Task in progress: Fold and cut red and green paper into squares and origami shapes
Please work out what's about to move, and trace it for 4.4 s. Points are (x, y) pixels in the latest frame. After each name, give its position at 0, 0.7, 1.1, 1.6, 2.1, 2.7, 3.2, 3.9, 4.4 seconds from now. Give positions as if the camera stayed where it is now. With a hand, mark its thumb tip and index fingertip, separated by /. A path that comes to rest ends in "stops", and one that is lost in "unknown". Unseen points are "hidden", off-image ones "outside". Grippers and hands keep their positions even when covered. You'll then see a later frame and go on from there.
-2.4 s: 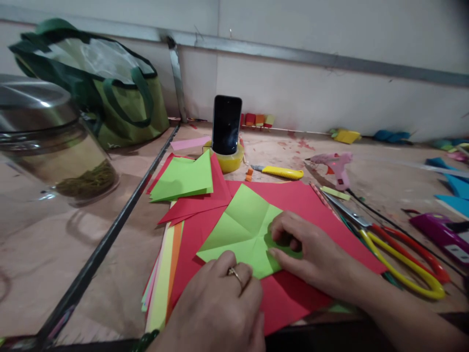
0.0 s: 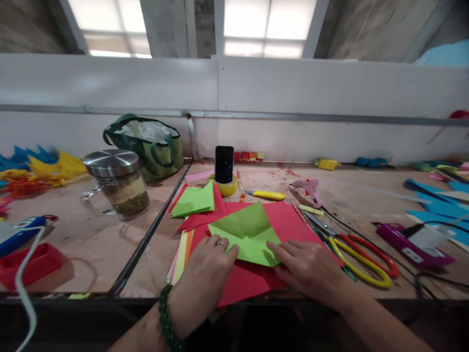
left hand: (232, 261)/(238, 258) (242, 289)/(248, 270) (238, 290)/(247, 274) (234, 285)/(248, 268) (232, 284)/(246, 274) (235, 291)/(250, 265) (237, 293)/(251, 268) (248, 286)/(250, 278) (237, 260)/(244, 268)
right hand: (274, 259)/(268, 250) (268, 268)/(261, 268) (250, 246)/(260, 248) (250, 245)/(260, 247) (251, 245)/(260, 248) (250, 254)/(254, 237) (262, 252)/(257, 230) (276, 257)/(252, 249) (281, 251)/(259, 236)

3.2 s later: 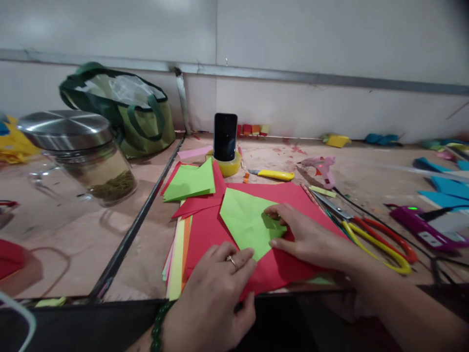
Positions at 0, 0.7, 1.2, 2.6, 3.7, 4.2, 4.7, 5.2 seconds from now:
green origami paper square: (250, 222) (253, 222) (260, 219) (242, 223) (241, 221) (241, 221) (242, 223) (245, 219)
left hand: (247, 289)/(263, 261) (260, 283)/(262, 273) (246, 253)/(254, 260) (247, 287)/(248, 266) (244, 285)/(256, 256) (245, 286)/(254, 260) (243, 287)/(254, 263) (258, 271)/(253, 265)
right hand: (272, 240)/(266, 215) (290, 247)/(262, 239) (296, 240)/(269, 224) (253, 235)/(264, 233) (248, 231)/(259, 231) (249, 236)/(253, 223) (268, 225)/(264, 206) (292, 222)/(265, 204)

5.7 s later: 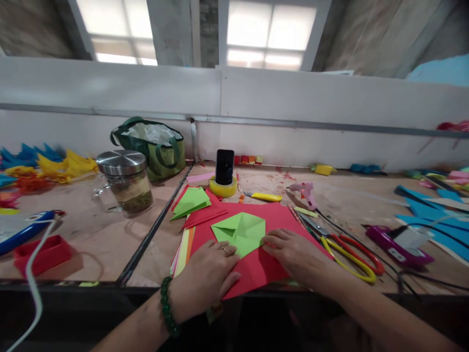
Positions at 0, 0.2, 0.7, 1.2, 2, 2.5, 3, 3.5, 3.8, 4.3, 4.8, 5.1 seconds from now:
green origami paper square: (240, 233) (241, 230) (240, 234) (235, 237) (230, 234) (230, 234) (230, 234) (230, 235) (230, 235) (230, 234) (233, 231) (233, 232)
left hand: (241, 270)/(240, 267) (237, 255)/(241, 257) (226, 250)/(231, 251) (238, 280)/(236, 257) (228, 278)/(238, 256) (225, 276)/(236, 260) (225, 276)/(237, 260) (226, 280)/(237, 260) (226, 279)/(237, 263) (227, 282)/(237, 263) (239, 283)/(242, 256) (236, 280)/(241, 256)
right hand: (269, 251)/(260, 248) (277, 231)/(260, 221) (268, 251)/(262, 252) (257, 261)/(251, 263) (242, 238)/(245, 240) (243, 239)/(244, 241) (242, 237)/(244, 241) (242, 238)/(244, 242) (242, 237)/(243, 241) (242, 238)/(244, 241) (242, 240)/(243, 224) (244, 246)/(247, 213)

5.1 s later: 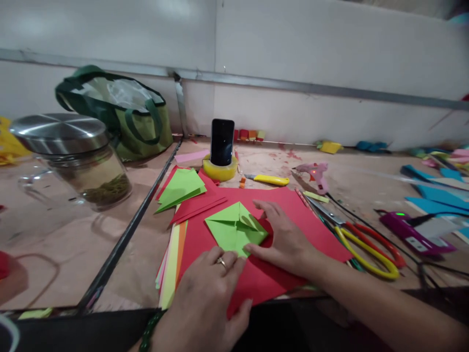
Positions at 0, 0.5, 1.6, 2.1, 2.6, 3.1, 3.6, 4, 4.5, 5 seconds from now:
green origami paper square: (236, 228) (235, 228) (237, 228) (239, 230) (239, 231) (237, 232) (245, 228) (239, 166) (235, 185) (233, 191)
left hand: (242, 292)/(248, 259) (239, 291)/(248, 261) (240, 291)/(248, 261) (237, 292)/(249, 264) (249, 307)/(250, 263) (227, 259)/(225, 250) (230, 218)/(227, 205) (219, 148)/(227, 164) (227, 173)/(225, 187) (230, 178)/(233, 188)
right hand: (250, 243)/(253, 203) (261, 241)/(254, 242) (283, 242)/(265, 239) (293, 240)/(278, 241) (286, 253)/(265, 246) (253, 260)/(238, 245) (286, 215)/(274, 194) (243, 162)/(239, 164) (242, 171)/(238, 172) (240, 175)/(239, 177)

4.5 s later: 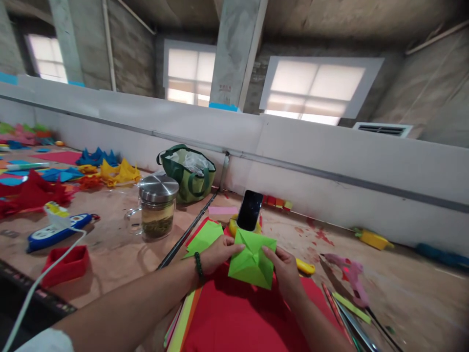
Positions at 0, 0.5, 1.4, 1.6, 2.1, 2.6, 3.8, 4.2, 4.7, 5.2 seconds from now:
green origami paper square: (253, 258) (250, 264) (245, 241) (251, 251) (252, 258) (254, 264) (269, 263) (271, 258) (266, 266) (268, 266)
left hand: (249, 245)/(244, 256) (250, 251)/(251, 260) (250, 251)/(251, 243) (254, 257)/(257, 250) (254, 257)/(254, 251) (256, 266)/(257, 260) (263, 277)/(267, 274) (265, 271)/(265, 278) (258, 253)/(265, 262) (269, 300)/(273, 270)
right hand: (262, 247)/(258, 245) (260, 250)/(258, 250) (257, 247)/(253, 243) (257, 267)/(256, 261) (286, 268)/(279, 253) (274, 280)/(278, 249) (275, 295)/(271, 271) (279, 276)/(273, 282) (274, 282)/(269, 289) (278, 273)/(271, 278)

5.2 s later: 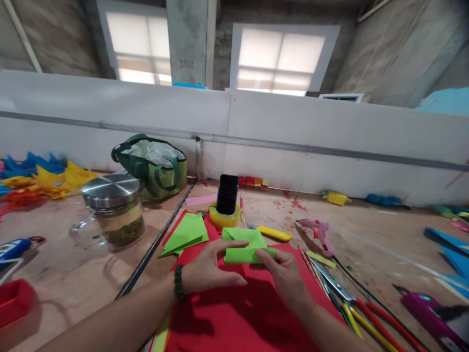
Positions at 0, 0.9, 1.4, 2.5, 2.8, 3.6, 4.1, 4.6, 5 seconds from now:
green origami paper square: (245, 245) (245, 239) (236, 255) (240, 260) (252, 245) (244, 245) (245, 243) stops
left hand: (247, 278)/(251, 248) (238, 244)/(231, 221) (240, 247)/(239, 240) (237, 266)/(247, 250) (234, 259)/(241, 228) (242, 247)/(233, 241) (240, 244)/(239, 243) stops
right hand: (255, 251)/(250, 256) (252, 250)/(257, 252) (244, 274)/(241, 263) (247, 277)/(236, 264) (251, 257)/(244, 253) (250, 252)/(256, 253) (251, 252)/(255, 232) (248, 256)/(247, 245) (249, 255)/(247, 245)

